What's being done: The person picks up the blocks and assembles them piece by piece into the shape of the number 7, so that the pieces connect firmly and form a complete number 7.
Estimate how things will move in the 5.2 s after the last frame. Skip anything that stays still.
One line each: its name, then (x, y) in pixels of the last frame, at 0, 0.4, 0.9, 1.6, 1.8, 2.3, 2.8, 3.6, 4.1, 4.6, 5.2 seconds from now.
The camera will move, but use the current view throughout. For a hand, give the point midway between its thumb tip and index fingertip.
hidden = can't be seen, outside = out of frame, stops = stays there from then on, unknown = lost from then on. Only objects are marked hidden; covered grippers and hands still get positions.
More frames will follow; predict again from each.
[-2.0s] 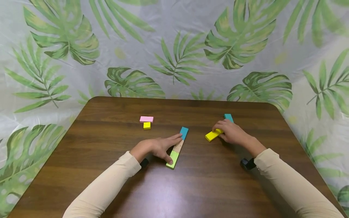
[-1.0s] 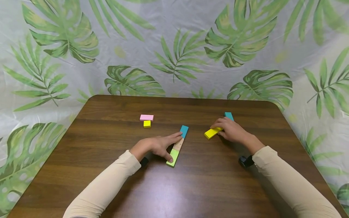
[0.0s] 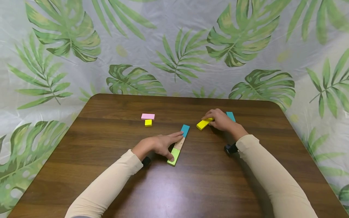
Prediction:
long yellow block: (204, 124) (202, 122) (201, 120) (195, 119) (194, 119) (193, 119) (189, 121) stops
right hand: (207, 121) (206, 119) (203, 118) (198, 117) (198, 117) (196, 117) (192, 117) stops

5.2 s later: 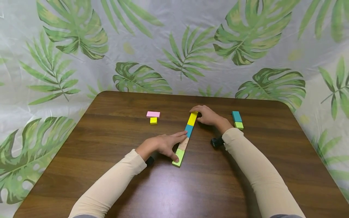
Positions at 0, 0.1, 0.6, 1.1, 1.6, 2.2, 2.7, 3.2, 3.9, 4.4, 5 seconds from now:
small light green square block: (239, 125) (239, 125) (239, 125) (239, 125) (239, 126) (238, 128) (232, 130) (226, 131) (215, 122) (207, 112) (200, 108)
right hand: (195, 115) (196, 115) (211, 112) (236, 119) (241, 127) (240, 129) (235, 131) (228, 132) (216, 122) (209, 111) (203, 106)

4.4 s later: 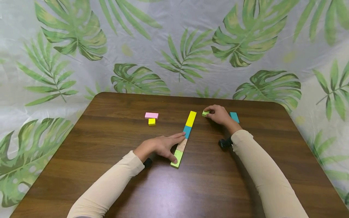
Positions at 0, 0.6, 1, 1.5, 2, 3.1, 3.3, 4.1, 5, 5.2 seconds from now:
small light green square block: (206, 113) (199, 109) stops
right hand: (207, 113) (201, 107) (197, 108) (198, 111) (199, 112) (199, 110) (199, 109) (199, 109) (204, 109) (212, 112)

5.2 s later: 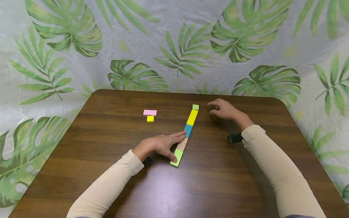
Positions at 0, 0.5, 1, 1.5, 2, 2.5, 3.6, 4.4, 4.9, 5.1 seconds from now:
teal rectangular block: (233, 114) (233, 114) (232, 114) (232, 114) (233, 115) (231, 115) (215, 106) (210, 101) (206, 100) (203, 100)
right hand: (211, 108) (238, 112) (234, 113) (233, 113) (233, 114) (233, 114) (218, 105) (213, 101) (210, 99) (208, 99)

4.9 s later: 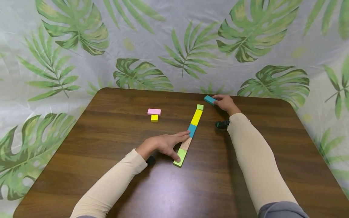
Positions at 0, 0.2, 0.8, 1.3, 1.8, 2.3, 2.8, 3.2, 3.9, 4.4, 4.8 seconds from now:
teal rectangular block: (210, 100) (208, 100) (203, 99) (195, 99) (189, 101) (189, 103) (190, 104) stops
right hand: (215, 100) (213, 99) (208, 99) (201, 99) (195, 100) (194, 102) (195, 104) (196, 104) (199, 103) stops

